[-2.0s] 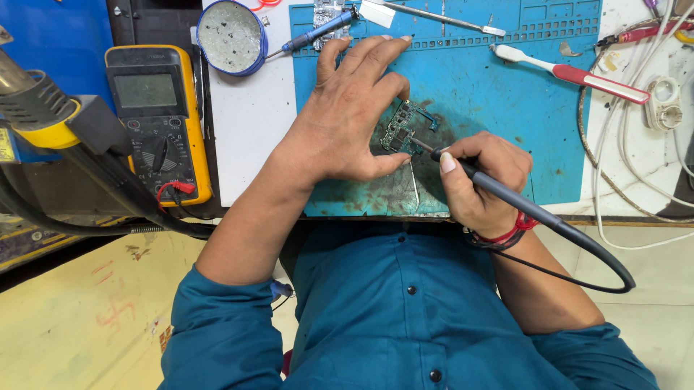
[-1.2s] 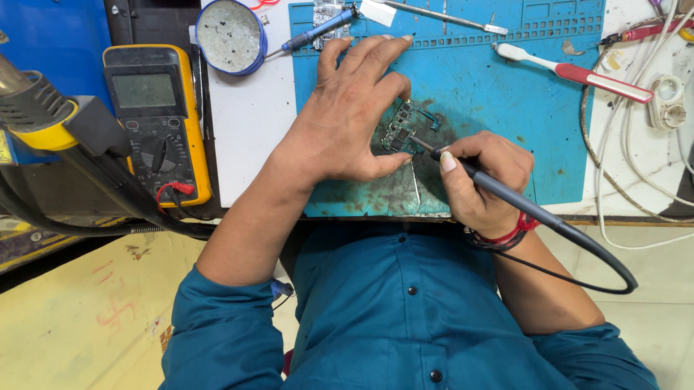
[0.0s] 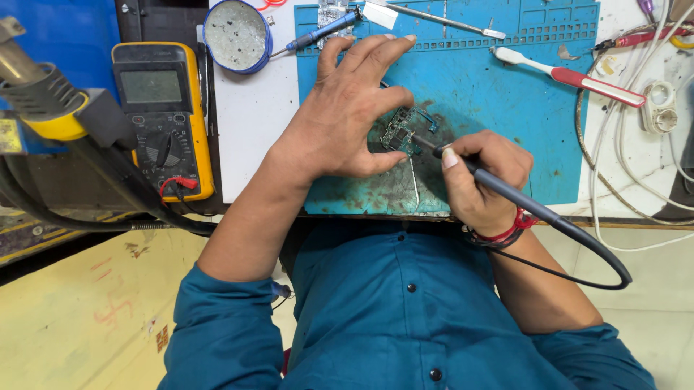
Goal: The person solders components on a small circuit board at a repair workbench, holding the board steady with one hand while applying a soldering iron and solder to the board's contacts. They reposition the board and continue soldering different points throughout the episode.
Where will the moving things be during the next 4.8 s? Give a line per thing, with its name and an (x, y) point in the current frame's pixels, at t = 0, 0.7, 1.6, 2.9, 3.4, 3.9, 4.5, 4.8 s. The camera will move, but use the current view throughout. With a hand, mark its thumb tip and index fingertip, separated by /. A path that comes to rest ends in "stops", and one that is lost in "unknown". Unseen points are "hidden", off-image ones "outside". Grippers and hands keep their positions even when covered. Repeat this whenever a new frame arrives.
grey soldering iron: (494, 183) (513, 169) (499, 185) (488, 184) stops
left hand: (397, 162)/(400, 105) (412, 153)/(390, 111) (407, 162)/(391, 117) stops
right hand: (450, 149)/(456, 152) (466, 144)/(472, 131) (449, 153)/(455, 156) (436, 153)/(443, 154) stops

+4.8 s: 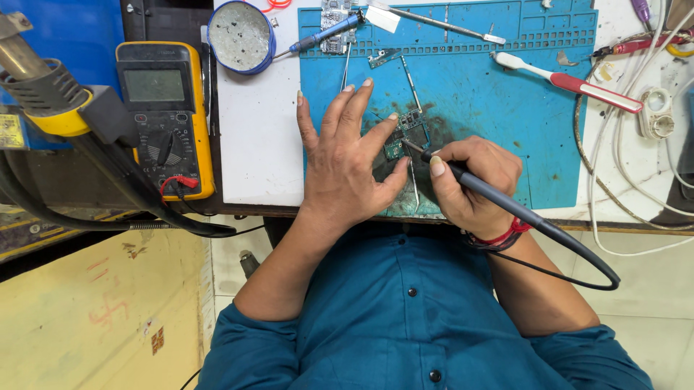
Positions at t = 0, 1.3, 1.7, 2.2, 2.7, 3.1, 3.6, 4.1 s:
right hand: (435, 155)/(443, 159) (435, 156)/(443, 159) (436, 156)/(444, 160) (435, 157)/(444, 160) (445, 153)/(469, 141) (428, 170)/(448, 154) (423, 167)/(441, 156) (421, 167)/(440, 157)

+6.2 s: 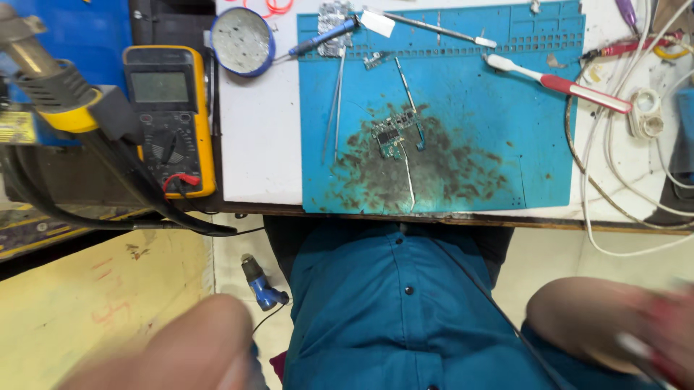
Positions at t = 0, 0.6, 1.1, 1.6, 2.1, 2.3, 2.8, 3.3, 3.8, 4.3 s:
grey soldering iron: hidden (490, 227) (483, 182) (482, 198) (487, 189) (482, 188) (480, 191) stops
left hand: (300, 329)/(299, 325) (404, 205)/(406, 203) (393, 191)/(377, 183) (399, 168)/(382, 115) (400, 163)/(385, 114) (400, 162)/(385, 115) stops

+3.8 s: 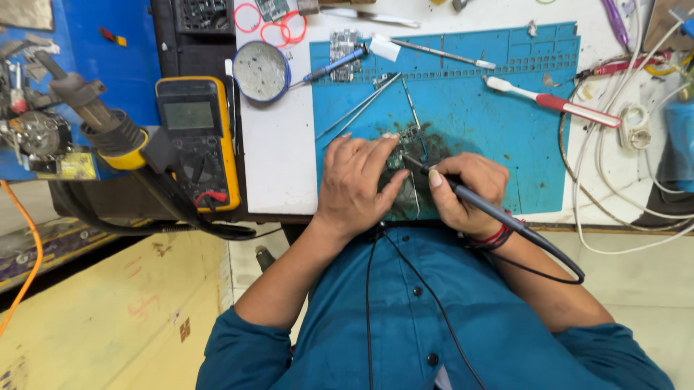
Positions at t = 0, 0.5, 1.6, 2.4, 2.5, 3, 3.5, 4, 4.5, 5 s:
right hand: (434, 170)/(440, 173) (435, 168)/(441, 171) (434, 169)/(440, 171) (433, 169)/(440, 171) (433, 169)/(441, 171) (439, 163)/(456, 152) (425, 171)/(433, 167) stops

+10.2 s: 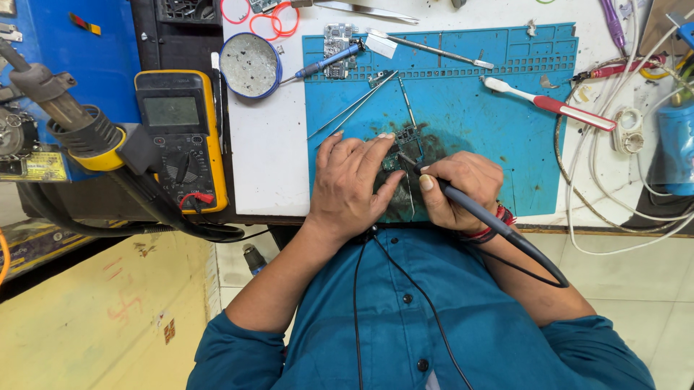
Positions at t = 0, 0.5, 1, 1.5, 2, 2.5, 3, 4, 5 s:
grey soldering iron: (468, 204) (468, 203) (474, 202) (491, 193) (492, 188) (486, 187) stops
long metal tweezers: (355, 104) (355, 104) (355, 104) (359, 98) (305, 140) (224, 106) (219, 85) (219, 82) (332, 138)
left hand: (400, 175)/(389, 135) (400, 175)/(389, 135) (401, 174)/(388, 134) (350, 130)/(345, 98) (321, 145)/(314, 132) (243, 95)/(234, 78) (239, 73)/(230, 59) (240, 71)/(233, 57) (356, 141)/(354, 134)
right hand: (423, 171)/(431, 171) (423, 173)/(430, 171) (428, 171)/(434, 168) (446, 159)/(449, 152) (447, 158)/(450, 151) (443, 162)/(447, 153) (440, 162)/(445, 155) (437, 162)/(444, 153) (444, 162)/(448, 157)

